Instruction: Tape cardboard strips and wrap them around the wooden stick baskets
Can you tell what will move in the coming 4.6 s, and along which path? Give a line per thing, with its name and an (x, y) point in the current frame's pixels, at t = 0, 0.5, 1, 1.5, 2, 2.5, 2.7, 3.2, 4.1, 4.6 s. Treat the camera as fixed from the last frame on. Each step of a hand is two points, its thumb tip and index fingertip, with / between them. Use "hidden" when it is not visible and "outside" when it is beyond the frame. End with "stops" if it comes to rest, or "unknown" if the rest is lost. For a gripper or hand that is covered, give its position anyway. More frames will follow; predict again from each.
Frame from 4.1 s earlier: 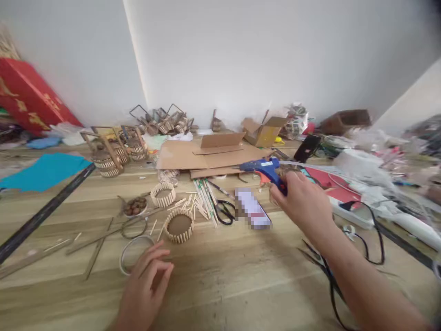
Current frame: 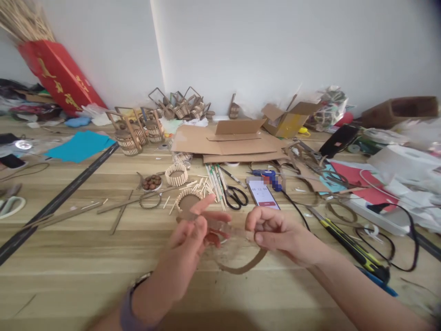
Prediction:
roll of white double-sided tape: (222, 241) (222, 241) (222, 241) (222, 241) (222, 241) (213, 219) (211, 218) (215, 219) (217, 221) (220, 220)
long brown cardboard strip: (243, 268) (255, 248) (259, 245) (257, 249) (257, 247) (257, 221) stops
left hand: (205, 213)/(216, 198) (171, 231)/(180, 233) (175, 246)/(175, 247) (175, 262)/(183, 266) (176, 264)/(189, 265) (187, 242)/(185, 254) (189, 228)/(183, 241) (198, 230)/(198, 241) (212, 253)/(215, 254) (205, 245)/(209, 237)
right hand: (251, 237)/(249, 233) (271, 246)/(289, 257) (286, 247)/(307, 253) (291, 243)/(303, 249) (282, 234)/(283, 233) (228, 229)/(228, 230) (227, 229)/(225, 233) (217, 244)/(216, 244) (218, 247)/(212, 237) (224, 251)/(221, 258)

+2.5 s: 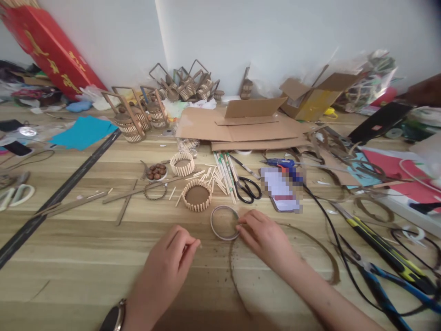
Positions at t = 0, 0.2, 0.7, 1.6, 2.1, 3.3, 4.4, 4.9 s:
roll of white double-sided tape: (225, 222) (224, 223) (224, 222) (230, 235) (235, 232) (273, 247) hidden hidden
long brown cardboard strip: (279, 226) (279, 226) (279, 226) (279, 226) (279, 226) (244, 242) (287, 245) (320, 264)
left hand: (194, 241)/(192, 253) (196, 227)/(190, 241) (206, 228)/(206, 238) (222, 255)/(225, 254) (214, 248)/(218, 237) (241, 298)/(242, 296) (219, 268)/(228, 256) (213, 284)/(222, 265)
right hand: (239, 225)/(238, 226) (238, 226)/(235, 229) (226, 240)/(225, 240) (229, 249)/(222, 238) (235, 252)/(232, 260) (285, 222)/(282, 226) unknown

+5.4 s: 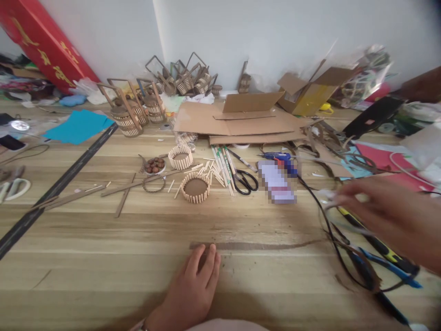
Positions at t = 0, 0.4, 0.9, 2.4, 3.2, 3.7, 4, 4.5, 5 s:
roll of white double-sided tape: (347, 210) (238, 263) (230, 262) (227, 259) (242, 262) (255, 270) stops
long brown cardboard strip: (296, 245) (287, 237) (306, 242) (306, 237) (216, 242) (220, 246) stops
left hand: (211, 275)/(219, 256) (211, 278)/(217, 259) (204, 280)/(209, 262) (202, 280)/(201, 262) (193, 270)/(201, 252) (200, 264)/(201, 247) (200, 266)/(201, 248) (198, 269)/(205, 248) (199, 269)/(207, 248)
right hand: (335, 206)/(332, 208) (215, 247)/(217, 253) (207, 244)/(207, 250) (199, 244)/(203, 245) (223, 243)/(227, 260) (232, 249)/(233, 254) (232, 249)/(234, 255) (233, 249)/(236, 255) (234, 250)/(238, 258)

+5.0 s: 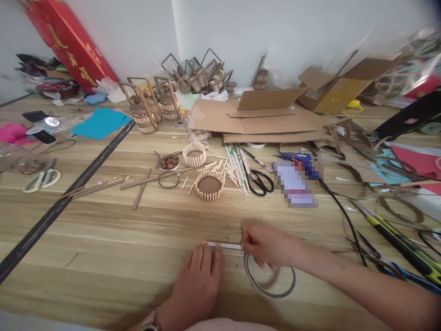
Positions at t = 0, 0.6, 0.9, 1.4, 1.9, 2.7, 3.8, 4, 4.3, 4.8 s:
roll of white double-sided tape: (270, 274) (269, 275) (277, 274) (310, 279) (319, 281) (320, 283) (320, 280) (323, 281) (336, 281) (341, 283)
long brown cardboard strip: (234, 246) (239, 245) (242, 246) (261, 249) (264, 249) (264, 250) (276, 250) (277, 251) (283, 252) (284, 252)
left hand: (210, 267)/(219, 247) (235, 269)/(240, 253) (232, 267)/(239, 251) (234, 267)/(243, 248) (236, 265)/(246, 248) (237, 266)/(247, 250) (268, 272)/(267, 264) stops
right hand: (247, 251)/(252, 260) (245, 250)/(258, 263) (249, 247)/(252, 258) (275, 253)/(280, 254) (279, 249)/(287, 256) (282, 248)/(293, 261) (287, 249)/(296, 265) (290, 251)/(297, 264) (298, 251)/(311, 264) (304, 250)/(314, 259)

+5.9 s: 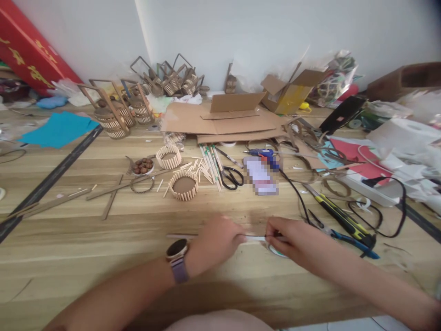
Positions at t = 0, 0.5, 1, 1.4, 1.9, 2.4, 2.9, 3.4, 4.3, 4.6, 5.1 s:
roll of white double-sided tape: (281, 246) (261, 189) (228, 174) (216, 198) (222, 189) (272, 223) (257, 265) (251, 256) (244, 246) (248, 248) (252, 247)
long brown cardboard strip: (254, 237) (203, 173) (188, 174) (189, 178) (192, 181) (229, 214) (222, 261) (258, 261) (217, 244) (219, 243) (223, 241)
left hand: (243, 238)/(236, 249) (150, 178)/(150, 186) (160, 189)/(158, 196) (176, 204)/(178, 204) (181, 206)/(175, 207) (209, 223)/(214, 199) (211, 256)/(203, 279) (234, 261)/(230, 281) (209, 250)/(211, 255) (210, 250)/(212, 252) (217, 246)/(215, 249)
right hand: (272, 238)/(273, 245) (249, 178)/(252, 183) (224, 184)/(220, 184) (203, 211)/(206, 205) (210, 198)/(209, 199) (260, 224)/(241, 230) (234, 252)/(241, 266) (275, 245)/(289, 259) (225, 238)/(227, 249) (230, 237)/(227, 248) (234, 237)/(238, 247)

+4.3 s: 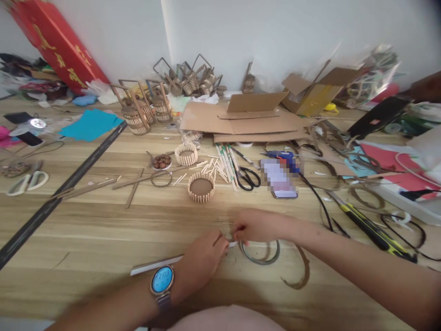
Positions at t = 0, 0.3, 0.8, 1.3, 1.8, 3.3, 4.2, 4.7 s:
roll of white double-sided tape: (260, 248) (265, 250) (269, 250) (272, 250) (277, 250) (282, 256) (282, 261) (281, 262)
long brown cardboard strip: (232, 243) (234, 242) (238, 240) (239, 242) (243, 242) (247, 241) (242, 243) (244, 245)
left hand: (223, 248)/(225, 253) (224, 248)/(226, 250) (231, 245)/(229, 248) (237, 249)/(235, 246) (237, 249)/(236, 247) (236, 249)/(240, 250) (229, 249)/(227, 248) (234, 249)/(232, 249)
right hand: (241, 238)/(242, 249) (246, 238)/(242, 248) (249, 238)/(254, 248) (252, 239)/(254, 247) (256, 239)/(258, 246) (260, 237)/(261, 244) (256, 242)/(259, 248) (258, 242)/(261, 252)

